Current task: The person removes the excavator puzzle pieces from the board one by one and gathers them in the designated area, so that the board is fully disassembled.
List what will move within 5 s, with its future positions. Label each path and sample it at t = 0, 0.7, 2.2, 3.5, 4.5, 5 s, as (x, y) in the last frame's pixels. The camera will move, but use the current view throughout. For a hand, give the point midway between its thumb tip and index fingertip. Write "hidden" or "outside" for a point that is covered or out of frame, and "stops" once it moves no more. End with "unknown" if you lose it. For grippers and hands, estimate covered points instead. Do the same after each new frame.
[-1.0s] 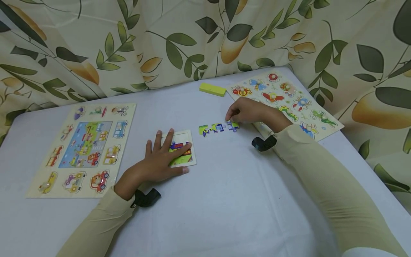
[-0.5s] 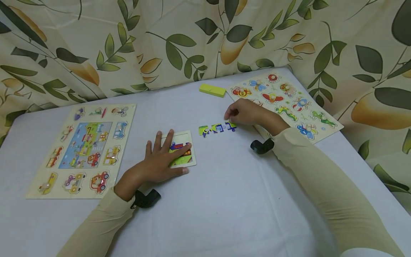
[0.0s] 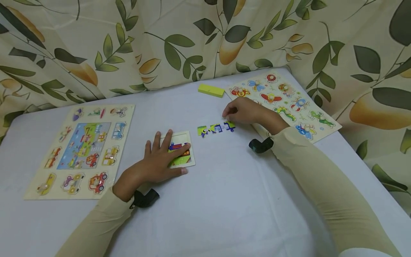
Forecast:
left hand: (195, 157) (192, 158) (185, 167) (184, 167) unknown
right hand: (233, 118) (227, 115) (182, 123) (170, 145) (166, 147) (166, 146)

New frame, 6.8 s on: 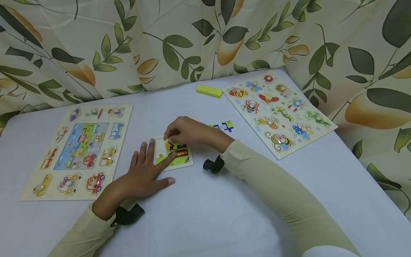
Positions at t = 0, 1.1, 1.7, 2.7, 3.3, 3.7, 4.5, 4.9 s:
green and orange puzzle piece: (170, 146) (195, 140) (204, 143) stops
right hand: (175, 141) (198, 135) (207, 139) (207, 140) (208, 137) (208, 135) (193, 130) (184, 134)

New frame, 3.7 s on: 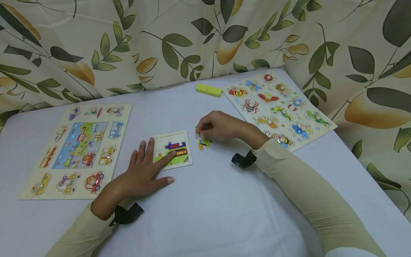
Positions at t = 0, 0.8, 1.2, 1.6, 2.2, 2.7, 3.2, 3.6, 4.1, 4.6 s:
left hand: (181, 165) (189, 161) (189, 161) unknown
right hand: (207, 134) (193, 129) (184, 133) (178, 136) (174, 139) (172, 140) (172, 142) stops

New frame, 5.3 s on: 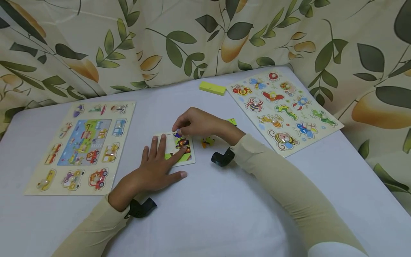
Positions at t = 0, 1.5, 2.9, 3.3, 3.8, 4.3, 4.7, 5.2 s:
purple, red and green center puzzle piece: (180, 138) (203, 138) (219, 140) stops
right hand: (184, 133) (207, 131) (225, 133) (225, 133) (225, 130) (221, 127) (216, 128) (210, 129)

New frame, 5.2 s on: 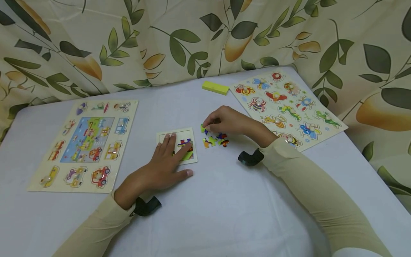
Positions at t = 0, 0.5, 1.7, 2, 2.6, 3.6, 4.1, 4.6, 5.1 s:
purple and red striped puzzle piece: (186, 143) (186, 143) (186, 143) (186, 143) (184, 144) (184, 145) (186, 144) (191, 141) (202, 136)
right hand: (213, 128) (207, 130) (193, 137) (192, 139) (190, 139) (189, 140) (191, 140) (197, 136) (207, 132)

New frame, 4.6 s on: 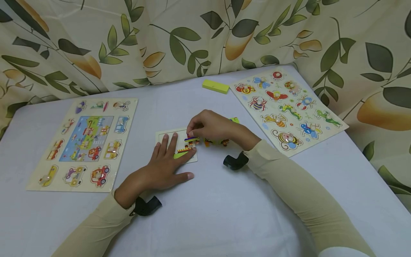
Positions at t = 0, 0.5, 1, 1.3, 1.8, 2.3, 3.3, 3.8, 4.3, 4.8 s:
purple and red striped puzzle piece: (191, 140) (202, 135) (214, 132) (222, 130) (232, 134) (236, 136) (237, 136) (237, 136) (237, 136) hidden
right hand: (197, 135) (207, 131) (219, 127) (228, 125) (237, 129) (241, 131) (244, 125) (234, 122) (213, 126) (192, 134)

